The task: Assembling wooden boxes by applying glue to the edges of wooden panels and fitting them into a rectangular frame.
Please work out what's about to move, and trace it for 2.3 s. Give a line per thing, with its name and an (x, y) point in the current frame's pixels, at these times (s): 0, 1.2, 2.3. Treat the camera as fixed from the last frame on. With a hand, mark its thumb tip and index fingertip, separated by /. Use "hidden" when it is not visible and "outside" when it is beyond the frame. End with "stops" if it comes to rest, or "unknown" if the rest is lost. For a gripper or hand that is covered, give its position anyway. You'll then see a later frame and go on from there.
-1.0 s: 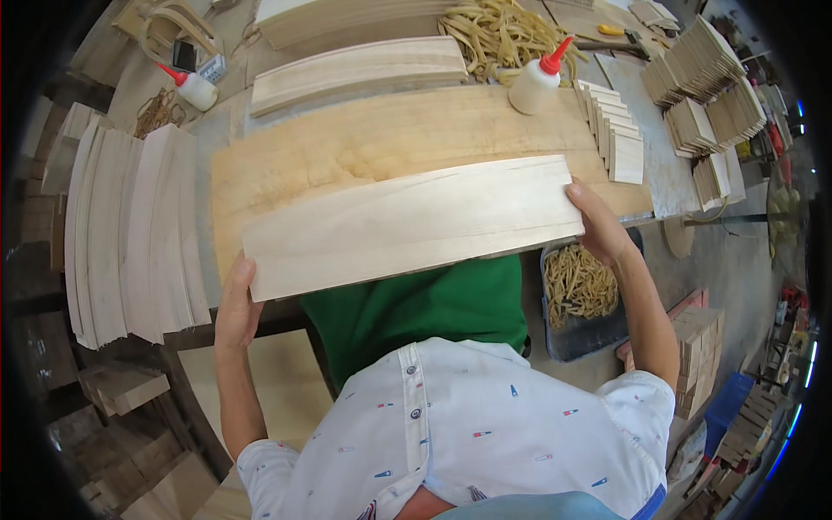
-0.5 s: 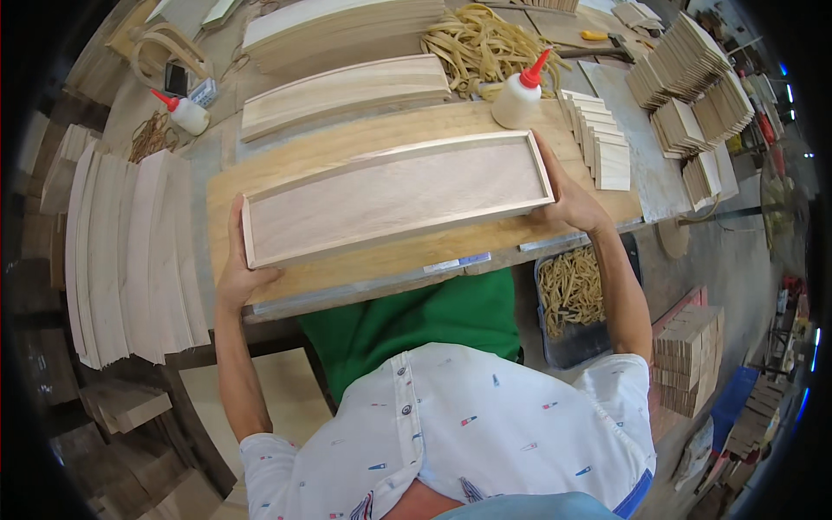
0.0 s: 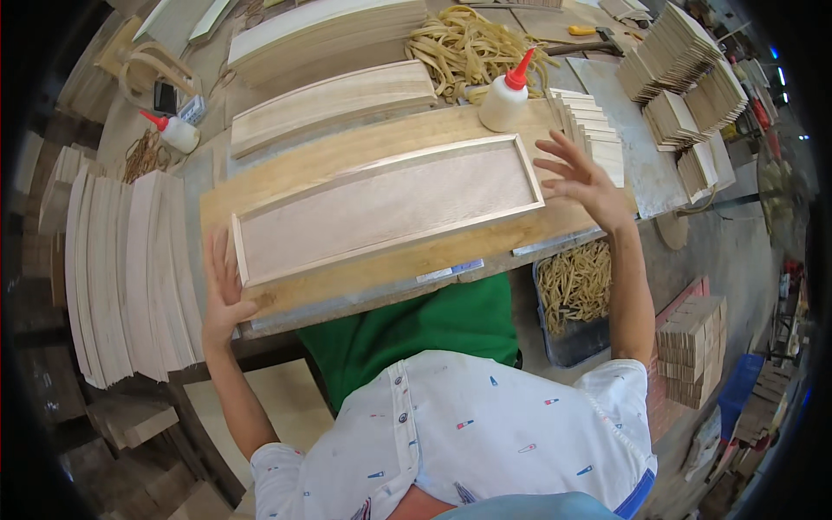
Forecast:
yellow rubber band: hidden outside (363, 190)
left hand: (258, 302)/(209, 229) (217, 296)/(208, 275) (236, 250)/(230, 213)
right hand: (556, 184)/(549, 133) outside (556, 148)/(545, 128)

